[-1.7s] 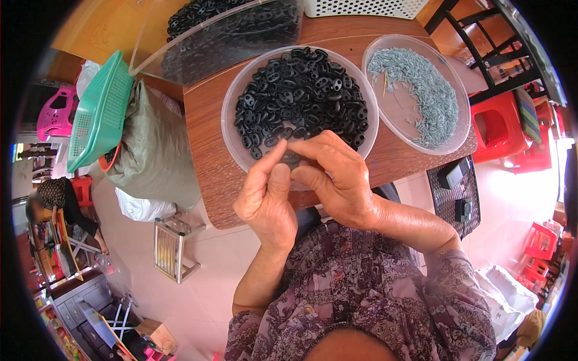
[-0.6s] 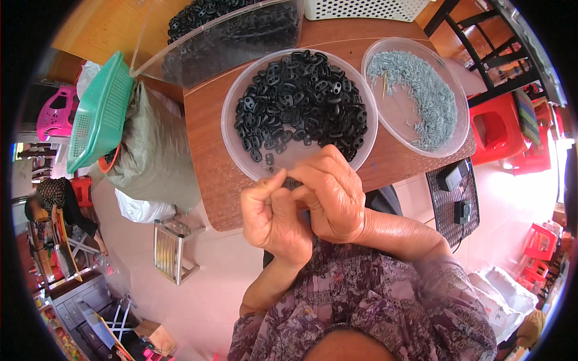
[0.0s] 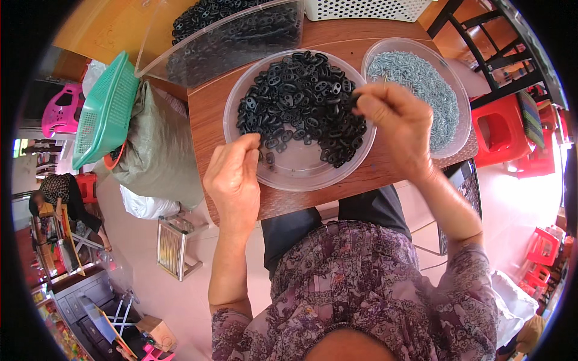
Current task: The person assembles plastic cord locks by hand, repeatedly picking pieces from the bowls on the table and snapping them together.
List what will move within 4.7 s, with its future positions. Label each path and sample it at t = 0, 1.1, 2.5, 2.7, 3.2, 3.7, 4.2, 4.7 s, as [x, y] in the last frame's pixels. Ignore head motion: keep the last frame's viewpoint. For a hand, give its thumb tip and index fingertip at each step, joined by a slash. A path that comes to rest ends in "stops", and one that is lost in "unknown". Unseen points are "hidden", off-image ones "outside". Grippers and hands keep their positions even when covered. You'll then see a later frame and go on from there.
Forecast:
left hand: [257, 149]/[256, 138] [344, 273]/[361, 263] [287, 166]/[298, 155] [286, 166]/[295, 156] [284, 157]/[289, 148] [292, 159]/[288, 152] [291, 154]/[297, 148] [299, 157]/[302, 151]
right hand: [362, 103]/[359, 96] outside [396, 121]/[390, 110] [413, 120]/[408, 112] [405, 126]/[407, 120] [407, 126]/[409, 121] [404, 117]/[405, 114] [397, 118]/[400, 115]

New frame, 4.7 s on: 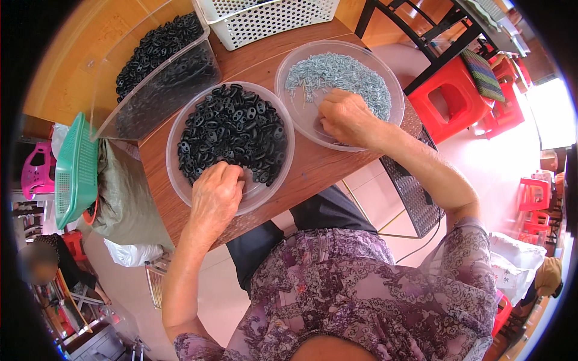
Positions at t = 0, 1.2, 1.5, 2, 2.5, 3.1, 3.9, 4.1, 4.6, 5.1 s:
tiny metal spring: hidden [234, 167] [227, 169] [224, 174] [226, 174] [225, 173] hidden hidden hidden [234, 172]
left hand: [238, 183]/[238, 177] [228, 169]/[218, 162] [225, 175]/[210, 169] [219, 180]/[213, 170] [220, 179]/[217, 171] [220, 174]/[214, 165] [238, 192]/[231, 187] [242, 193]/[236, 182] [227, 189]/[226, 178] [217, 176]/[217, 173]
right hand: [326, 120]/[329, 116] [241, 170]/[244, 171] [236, 172]/[238, 176] [235, 175]/[236, 178] [234, 179]/[235, 177] [234, 176]/[234, 175] [253, 152]/[256, 154] unknown

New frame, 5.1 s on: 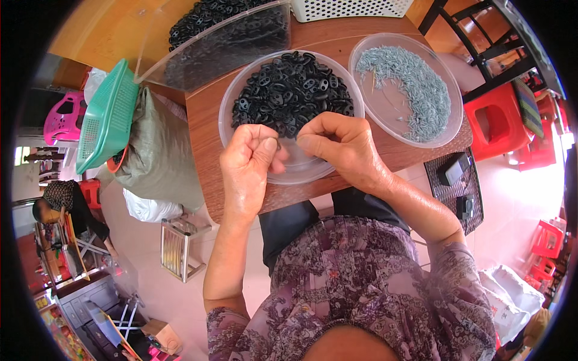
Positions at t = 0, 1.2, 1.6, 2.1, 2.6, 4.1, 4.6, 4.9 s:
small black cord lock plunger: [278, 145] [283, 152] [283, 152] [281, 150] [270, 156] [248, 161] [262, 147] [266, 148]
tiny metal spring: [296, 140] [288, 147] [287, 149] [286, 147] hidden hidden hidden hidden
left hand: [275, 140]/[275, 137] [287, 152]/[283, 140] [287, 156]/[283, 144] [282, 153]/[281, 139] [270, 158]/[272, 146] [242, 161]/[244, 152] [257, 149]/[253, 142] [264, 150]/[259, 142]
right hand: [304, 144]/[305, 143] [297, 148]/[296, 150] [295, 151]/[296, 156] [294, 150]/[294, 151] [306, 147]/[305, 143] [301, 141]/[298, 137] [289, 157]/[285, 143] [284, 163]/[287, 147]

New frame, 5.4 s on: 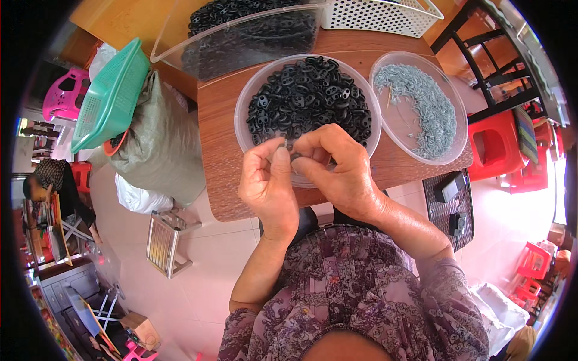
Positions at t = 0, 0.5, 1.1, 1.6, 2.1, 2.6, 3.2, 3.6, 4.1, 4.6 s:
black oval cord lock shell: [296, 158] [306, 148] [306, 141] [302, 147] [297, 150] [298, 151] [297, 152] [296, 155] [295, 158] [294, 159]
small black cord lock plunger: [287, 148] [275, 142] [301, 162] [301, 162] [298, 162] [302, 161] [298, 162] [296, 163] stops
left hand: [282, 150]/[279, 142] [272, 146]/[269, 138] [294, 161]/[283, 140] [295, 164]/[285, 141] [293, 160]/[281, 140] [297, 160]/[286, 139] [293, 161]/[288, 139] [292, 164]/[283, 142] [292, 167]/[283, 147] [290, 170]/[280, 149]
right hand: [301, 164]/[304, 152] [305, 156]/[309, 144] [314, 140]/[304, 135] [309, 144]/[301, 142] [306, 150]/[300, 143] [307, 149]/[302, 146] [309, 164]/[304, 150] [306, 173]/[303, 149] stops

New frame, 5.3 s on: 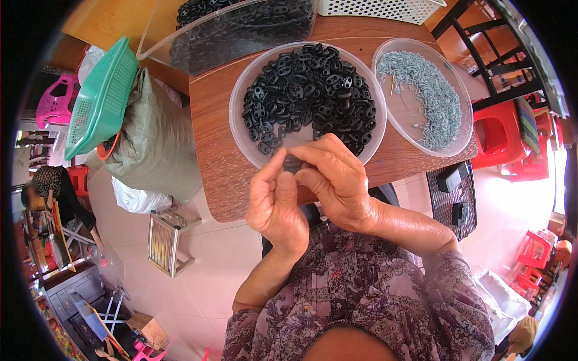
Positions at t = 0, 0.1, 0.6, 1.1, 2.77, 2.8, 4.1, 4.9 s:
black oval cord lock shell: [293, 163] [293, 163] [295, 164] [298, 167] [395, 35] stops
left hand: [286, 174]/[278, 153] [286, 175]/[278, 152] [289, 176]/[282, 150] [289, 174]/[282, 155] [252, 143]/[248, 136] [253, 143]/[248, 135] [270, 145]/[276, 132] [289, 133]/[288, 121]
right hand: [305, 173]/[298, 151] [304, 172]/[299, 150] [304, 173]/[302, 152] [305, 172]/[304, 155] [303, 160]/[303, 154] [302, 161]/[303, 156] [338, 136]/[335, 128] [351, 137]/[349, 131]

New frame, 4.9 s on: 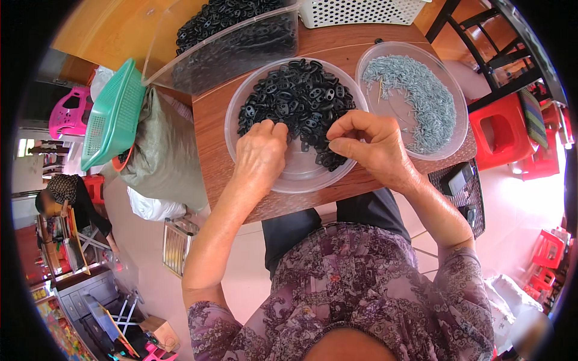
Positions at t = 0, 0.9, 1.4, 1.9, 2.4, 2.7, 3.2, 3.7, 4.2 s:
left hand: [283, 145]/[281, 135] [268, 161]/[268, 158] [269, 158]/[274, 147] [280, 170]/[280, 157] [281, 169]/[286, 160] [278, 164]/[281, 159] [293, 161]/[294, 149] [296, 167]/[296, 158] [300, 168]/[297, 158]
right hand: [335, 147]/[333, 141] [337, 148]/[335, 140] [336, 151]/[335, 143] [330, 151]/[329, 143] [333, 152]/[331, 144] [328, 155]/[327, 148] [315, 163]/[312, 149] [310, 169]/[307, 153] [311, 165]/[308, 153]

